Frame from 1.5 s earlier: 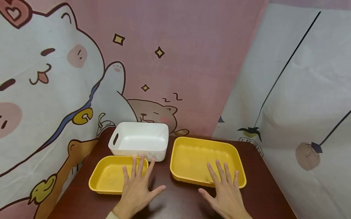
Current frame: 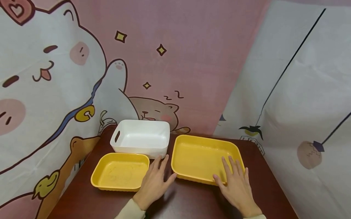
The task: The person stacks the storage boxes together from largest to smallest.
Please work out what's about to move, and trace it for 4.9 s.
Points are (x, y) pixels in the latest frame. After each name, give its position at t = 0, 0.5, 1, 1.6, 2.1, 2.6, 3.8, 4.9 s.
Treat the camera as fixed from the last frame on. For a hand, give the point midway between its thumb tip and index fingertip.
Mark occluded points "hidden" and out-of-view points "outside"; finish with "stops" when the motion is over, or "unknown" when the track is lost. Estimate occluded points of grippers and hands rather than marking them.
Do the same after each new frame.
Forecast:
large yellow tray: (208, 159) (208, 159) (208, 159) (208, 159) (208, 161) (207, 161) (201, 162) (199, 164)
left hand: (175, 165) (176, 163) (177, 161) (178, 161) (178, 162) (176, 163) (171, 166) (168, 170)
right hand: (222, 167) (231, 167) (239, 167) (244, 169) (247, 169) (247, 169) (242, 170) (239, 170)

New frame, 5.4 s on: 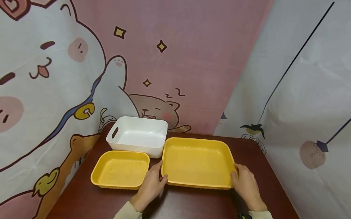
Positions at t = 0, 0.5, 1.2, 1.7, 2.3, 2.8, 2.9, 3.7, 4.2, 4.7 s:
left hand: (168, 168) (168, 167) (163, 160) (155, 152) (143, 143) (133, 139) (131, 138) (119, 135) (117, 134) (114, 135)
right hand: (239, 168) (236, 166) (218, 159) (200, 153) (185, 145) (178, 141) (177, 141) (168, 137) (166, 139) (164, 141)

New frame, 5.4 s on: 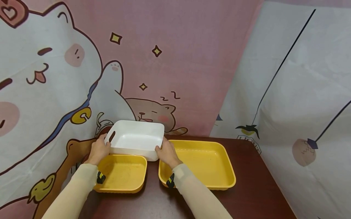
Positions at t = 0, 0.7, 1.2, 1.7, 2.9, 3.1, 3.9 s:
white storage box with handles: (135, 139) (136, 139) (135, 139) (135, 138) (134, 134) (134, 133) (131, 130)
left hand: (109, 139) (109, 139) (109, 139) (109, 138) (107, 136) (107, 135) (102, 131)
right hand: (161, 143) (161, 144) (161, 144) (161, 143) (164, 136) (164, 135) (163, 133)

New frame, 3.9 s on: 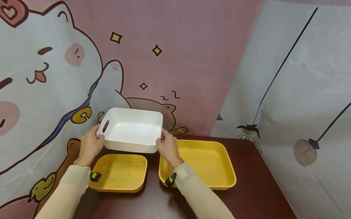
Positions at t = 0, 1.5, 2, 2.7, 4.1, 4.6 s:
white storage box with handles: (131, 130) (137, 127) (142, 127) (151, 131) (173, 136) (180, 138)
left hand: (102, 130) (108, 128) (112, 129) (122, 132) (143, 138) (151, 141)
right hand: (163, 133) (171, 130) (176, 131) (186, 134) (210, 141) (218, 144)

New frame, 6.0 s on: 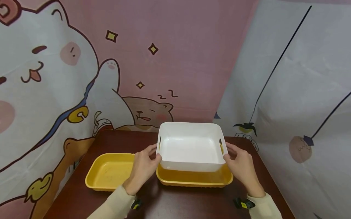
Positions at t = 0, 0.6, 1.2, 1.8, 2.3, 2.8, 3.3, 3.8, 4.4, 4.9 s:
white storage box with handles: (191, 146) (192, 149) (193, 152) (192, 153) (191, 154) (191, 155) (192, 156) stops
left hand: (162, 149) (164, 152) (164, 154) (165, 155) (165, 156) (164, 157) stops
right hand: (229, 149) (230, 152) (228, 154) (227, 155) (227, 157) (226, 158) (227, 158) stops

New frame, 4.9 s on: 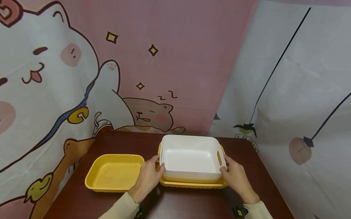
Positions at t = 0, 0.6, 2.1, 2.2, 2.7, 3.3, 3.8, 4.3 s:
left hand: (165, 160) (166, 160) (149, 161) (147, 161) (139, 161) (128, 160) (118, 160) (110, 160)
right hand: (228, 162) (226, 159) (195, 165) (192, 166) (179, 169) (165, 171) (155, 171) (148, 172)

